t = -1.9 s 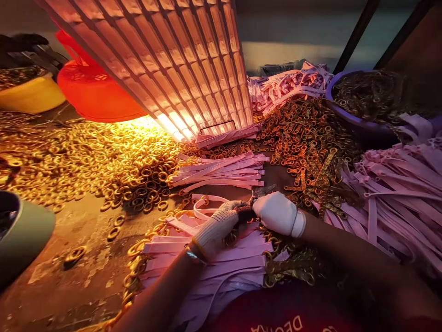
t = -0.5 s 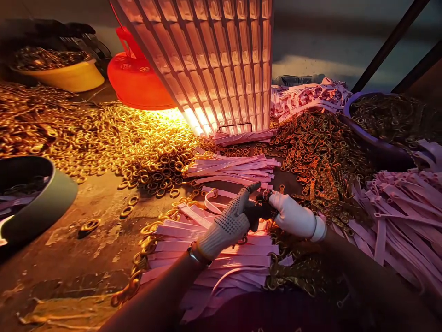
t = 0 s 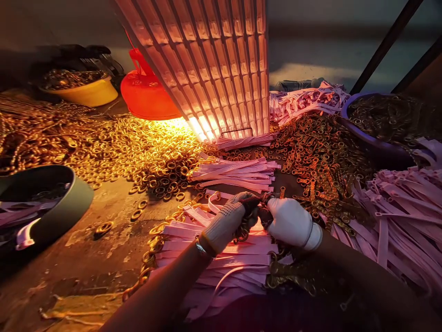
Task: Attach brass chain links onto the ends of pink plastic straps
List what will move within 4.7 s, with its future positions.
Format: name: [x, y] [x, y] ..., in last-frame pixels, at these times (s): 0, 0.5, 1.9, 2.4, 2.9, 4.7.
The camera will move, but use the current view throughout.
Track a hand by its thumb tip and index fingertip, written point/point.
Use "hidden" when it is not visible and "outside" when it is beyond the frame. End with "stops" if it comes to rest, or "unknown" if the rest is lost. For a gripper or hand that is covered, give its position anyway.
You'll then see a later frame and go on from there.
bunch of brass rings: [242, 231] hidden [232, 233] [233, 227] [233, 220] hidden
bunch of brass chain links: [266, 207] [262, 208] [258, 202] [275, 206] [337, 197] [258, 185]
pink plastic strap: hidden [229, 169] [216, 192] [229, 194] [248, 198] [248, 198]
left hand: [260, 202]/[257, 207] [256, 163]/[257, 163] [258, 206]/[252, 215] [252, 199]/[254, 200] [235, 197]/[246, 188] unknown
right hand: [265, 213]/[268, 212] [259, 212]/[261, 215] [267, 208]/[262, 207] [278, 204]/[280, 204] [342, 197]/[332, 196] [246, 189]/[252, 186]

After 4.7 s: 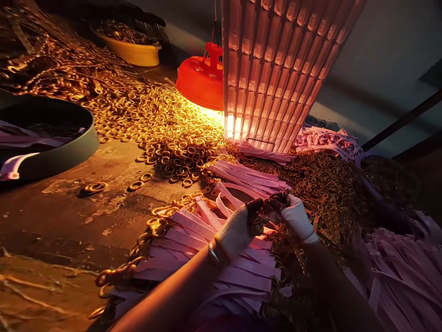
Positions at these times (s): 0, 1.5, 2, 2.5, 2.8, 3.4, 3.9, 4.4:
bunch of brass rings: hidden hidden [250, 230] hidden hidden hidden [255, 239] [250, 226]
bunch of brass chain links: [278, 203] [288, 214] [270, 216] [269, 216] [268, 219] [270, 220] [267, 223] [299, 219]
pink plastic strap: hidden [236, 196] [234, 199] [242, 202] stops
right hand: [268, 203]/[270, 202] [289, 223]/[281, 214] [273, 225]/[269, 221] [274, 224]/[269, 221] [274, 229]/[268, 223] [275, 231]/[268, 224] [269, 235]/[268, 233] [306, 226]/[300, 228]

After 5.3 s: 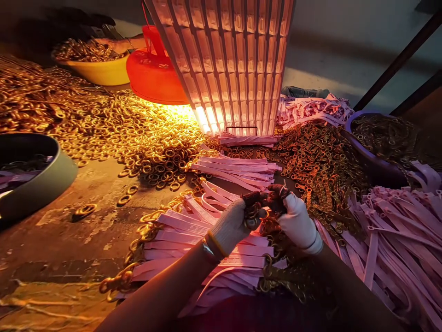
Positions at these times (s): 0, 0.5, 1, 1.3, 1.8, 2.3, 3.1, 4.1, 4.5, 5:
bunch of brass rings: [252, 219] [250, 228] [251, 225] [250, 221] [248, 215] [244, 218] [237, 222] [243, 222] [238, 219] [244, 204]
bunch of brass chain links: [278, 198] [278, 202] [277, 207] [272, 209] [271, 203] [266, 202] [258, 201] [254, 204] [302, 189] [293, 197]
pink plastic strap: hidden hidden hidden hidden hidden [221, 191] [227, 191] [233, 189] [231, 191] hidden
left hand: [262, 201]/[267, 197] [263, 205]/[266, 208] [271, 206]/[265, 212] [266, 212]/[262, 218] [263, 196]/[259, 203] [254, 196]/[256, 196] [259, 205]/[249, 213] [262, 206]/[260, 209] [254, 199]/[255, 199] [247, 193]/[255, 191]
right hand: [275, 209]/[264, 188] [275, 210]/[265, 191] [282, 215]/[273, 208] [281, 218]/[275, 215] [272, 207]/[271, 211] unknown

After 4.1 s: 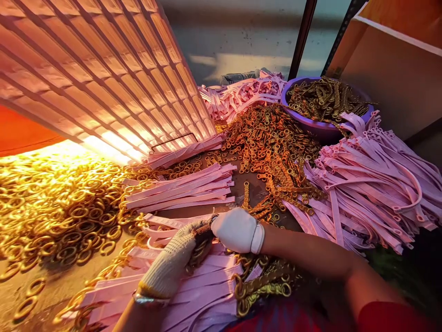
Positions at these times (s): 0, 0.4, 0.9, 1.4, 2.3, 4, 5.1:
bunch of brass rings: [199, 253] [195, 252] [195, 232] [162, 257] [172, 276] [206, 230] hidden
bunch of brass chain links: [213, 222] [262, 180] [249, 196] [211, 225] [205, 210] [234, 205] [231, 202]
left hand: [217, 223]/[220, 224] [206, 220]/[211, 217] [198, 216]/[202, 212] [160, 235]/[172, 226] [181, 239]/[181, 242] [217, 205]/[219, 213] [211, 205]/[210, 210]
right hand: [223, 230]/[223, 231] [269, 181]/[270, 185] [250, 201]/[239, 196] [214, 228]/[210, 231] [202, 223]/[192, 222] [238, 211]/[235, 212] [237, 209]/[226, 208]

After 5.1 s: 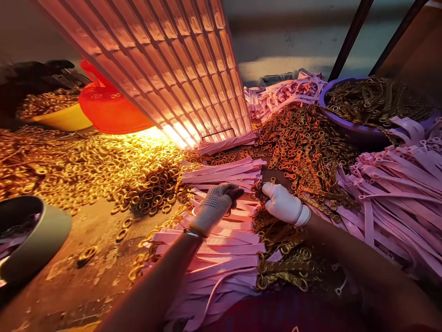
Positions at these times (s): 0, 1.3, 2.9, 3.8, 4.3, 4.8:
bunch of brass rings: hidden hidden [233, 212] [232, 216] [233, 219] [231, 222]
bunch of brass chain links: [260, 191] [244, 200] [295, 223] [251, 193] [253, 188] [253, 198]
pink plastic strap: [209, 189] [213, 194] [205, 198] hidden hidden hidden
left hand: [243, 190]/[241, 194] [240, 208]/[241, 213] [244, 195]/[243, 194] [242, 208]/[245, 197] [238, 202]/[242, 197] [239, 200]/[235, 209]
right hand: [264, 199]/[255, 195] [251, 206]/[247, 204] [294, 224]/[288, 224] [249, 203]/[244, 198] [245, 195]/[245, 185] [252, 202]/[244, 194]

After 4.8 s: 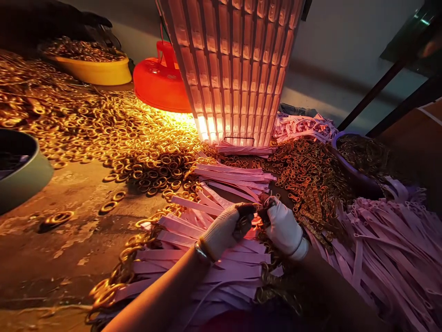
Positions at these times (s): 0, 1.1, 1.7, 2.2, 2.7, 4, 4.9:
bunch of brass rings: [242, 226] [241, 215] [237, 224] [232, 234] hidden [242, 228] [253, 239]
bunch of brass chain links: [266, 208] [274, 210] [266, 225] [252, 213] [255, 216] [319, 193] [276, 218]
pink plastic strap: hidden hidden [235, 176] [221, 198] stops
left hand: [255, 207]/[249, 214] [253, 198]/[253, 201] [265, 186]/[265, 184] [249, 211]/[240, 220] [252, 213]/[246, 225] [245, 204]/[256, 209] [263, 219]/[269, 216]
right hand: [264, 212]/[258, 202] [269, 216]/[266, 215] [275, 236]/[269, 233] [256, 222]/[252, 219] [262, 224]/[255, 220] [318, 198]/[315, 196] [268, 230]/[263, 210]

